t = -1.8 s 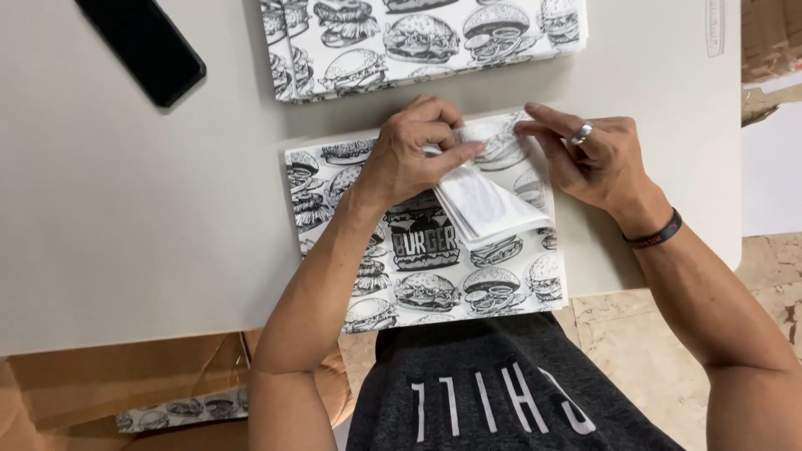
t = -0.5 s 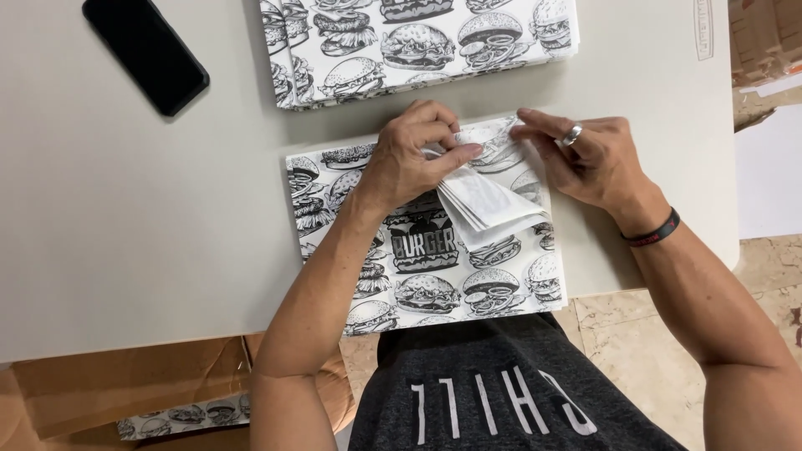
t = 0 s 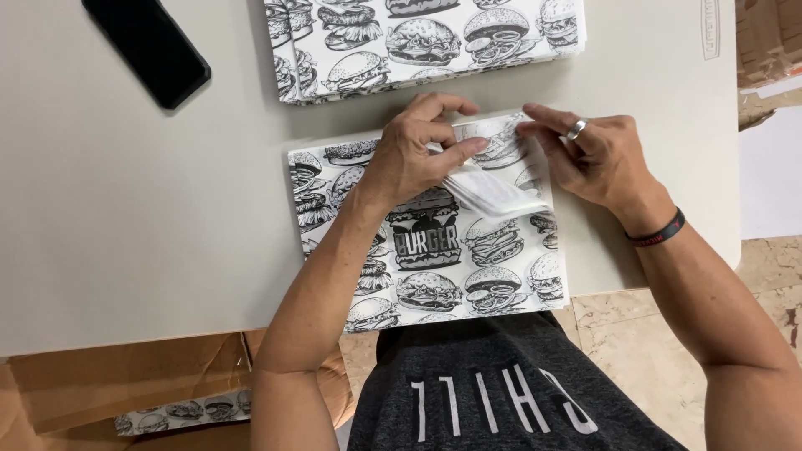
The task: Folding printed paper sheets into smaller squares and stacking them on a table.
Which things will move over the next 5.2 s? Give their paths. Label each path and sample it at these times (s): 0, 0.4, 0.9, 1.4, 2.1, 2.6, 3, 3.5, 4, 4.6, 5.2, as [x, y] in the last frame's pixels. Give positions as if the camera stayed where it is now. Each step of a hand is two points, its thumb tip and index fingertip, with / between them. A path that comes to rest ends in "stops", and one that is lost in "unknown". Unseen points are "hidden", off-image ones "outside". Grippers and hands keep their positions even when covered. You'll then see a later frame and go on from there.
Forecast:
left hand: [479, 146]/[452, 163] [471, 139]/[449, 160] [478, 146]/[456, 146] [477, 141]/[448, 152] [471, 145]/[462, 142] [492, 191]/[466, 177] [465, 138]/[456, 157] [477, 148]/[452, 162] [469, 147]/[455, 167] [475, 147]/[455, 160] [469, 144]/[457, 166]
right hand: [540, 130]/[523, 111] [550, 126]/[533, 103] [555, 119]/[539, 96] [543, 125]/[529, 101] [557, 118]/[546, 97] [546, 131]/[530, 108] [554, 119]/[541, 95] [535, 129]/[515, 108] [553, 119]/[540, 98] [553, 123]/[556, 104] [550, 126]/[538, 101]

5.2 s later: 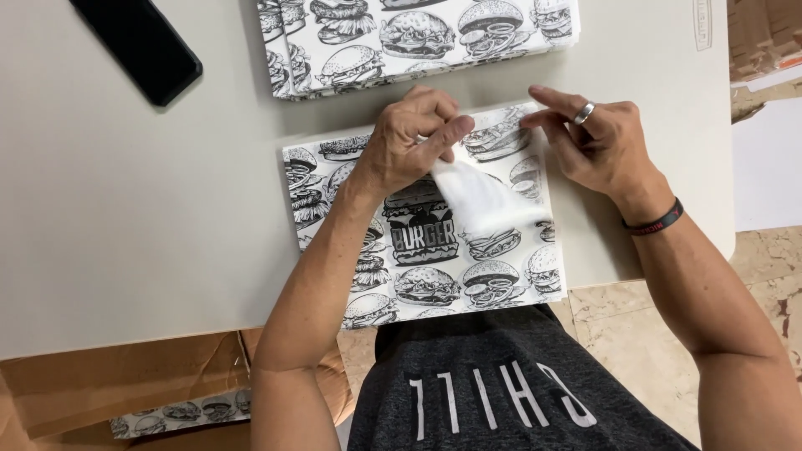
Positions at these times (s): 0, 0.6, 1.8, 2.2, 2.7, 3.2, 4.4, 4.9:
left hand: [466, 135]/[454, 158] [466, 133]/[450, 158] [471, 128]/[451, 146] [475, 133]/[448, 151] [471, 131]/[459, 149] [468, 143]/[458, 149] [467, 139]/[455, 163] [478, 148]/[451, 152]
right hand: [547, 116]/[535, 91] [549, 114]/[536, 92] [552, 114]/[534, 89] [539, 123]/[521, 99] [535, 121]/[536, 94] [558, 110]/[545, 86] [561, 116]/[549, 94] [546, 122]/[525, 101]

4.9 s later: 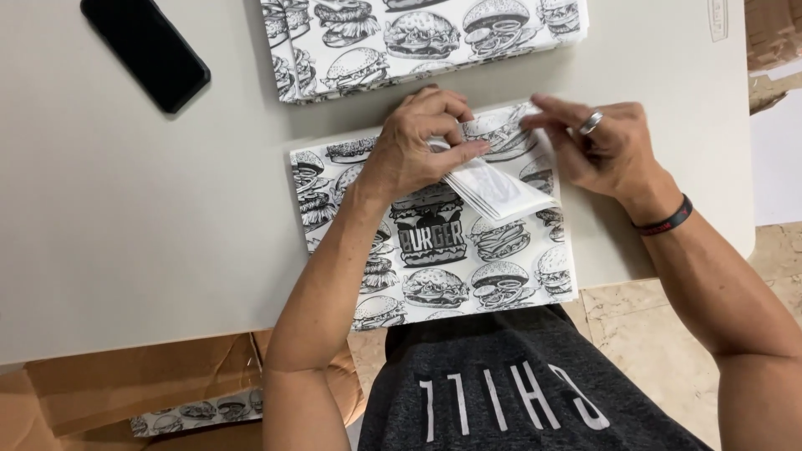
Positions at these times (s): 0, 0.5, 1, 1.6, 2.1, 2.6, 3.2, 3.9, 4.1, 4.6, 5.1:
left hand: [482, 150]/[455, 154] [464, 149]/[468, 146] [478, 147]/[459, 155] [480, 149]/[457, 157] [479, 141]/[458, 160] stops
right hand: [551, 122]/[530, 102] [571, 110]/[553, 89] [546, 127]/[533, 104] [541, 127]/[535, 103] [557, 116]/[562, 91] [562, 112]/[549, 89] [561, 112]/[548, 87] [551, 115]/[541, 90] [543, 122]/[535, 96] [543, 122]/[533, 97] [550, 117]/[541, 90]

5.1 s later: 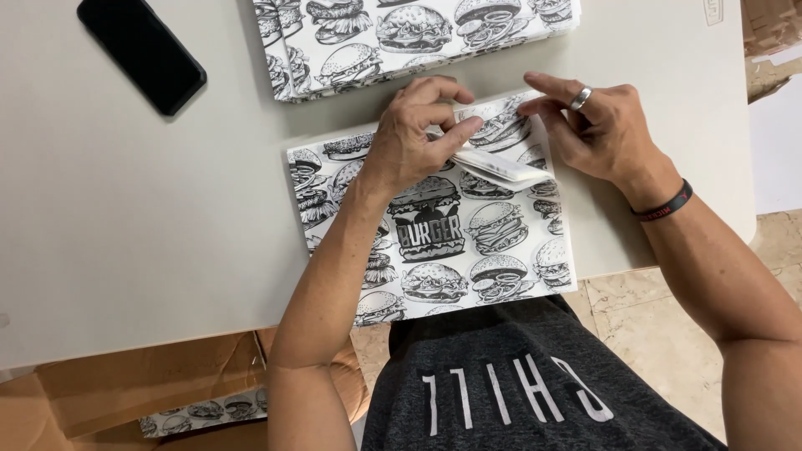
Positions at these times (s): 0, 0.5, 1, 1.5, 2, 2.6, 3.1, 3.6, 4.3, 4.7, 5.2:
left hand: [474, 126]/[454, 143] [476, 136]/[464, 129] [478, 139]/[470, 133] [464, 127]/[456, 147] [475, 144]/[460, 146] [474, 135]/[462, 135] [460, 127]/[459, 141] [476, 137]/[462, 124] [476, 131]/[456, 128] [476, 131]/[452, 144] [474, 124]/[450, 144]
right hand: [545, 104]/[534, 78] [554, 102]/[543, 72] [526, 150]/[558, 158] [570, 110]/[546, 87] [535, 122]/[517, 100] [545, 112]/[525, 93] [568, 96]/[546, 75] [553, 110]/[533, 85] [563, 102]/[541, 75] [534, 120]/[518, 94] [553, 104]/[532, 81]

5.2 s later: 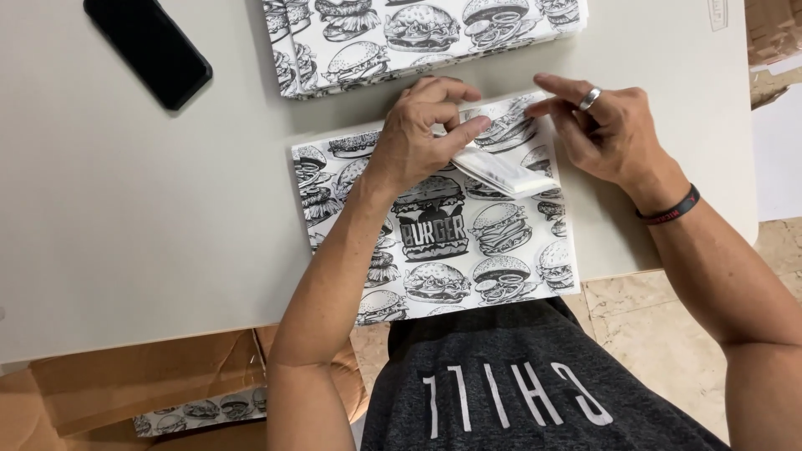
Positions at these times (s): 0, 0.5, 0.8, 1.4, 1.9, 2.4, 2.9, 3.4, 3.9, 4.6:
left hand: [480, 124]/[456, 143] [479, 125]/[461, 144] [482, 131]/[459, 141] [482, 126]/[458, 141] [480, 121]/[460, 140] [476, 120]/[461, 141] [481, 123]/[460, 138] [479, 122]/[460, 143] [480, 117]/[464, 126] [478, 119]/[461, 143]
right hand: [560, 105]/[539, 81] [568, 96]/[550, 72] [545, 112]/[530, 90] [548, 112]/[531, 91] [562, 101]/[543, 77] [566, 98]/[546, 73] [537, 115]/[526, 86] [561, 103]/[541, 80] [572, 93]/[552, 68] [565, 96]/[542, 75]

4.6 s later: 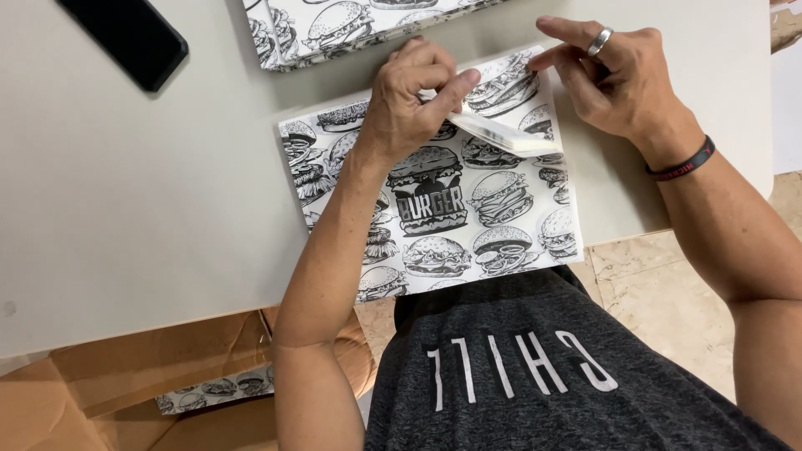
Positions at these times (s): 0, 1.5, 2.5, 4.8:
left hand: [470, 81]/[453, 108] [473, 89]/[465, 102] [474, 80]/[460, 92] [488, 81]/[468, 107]

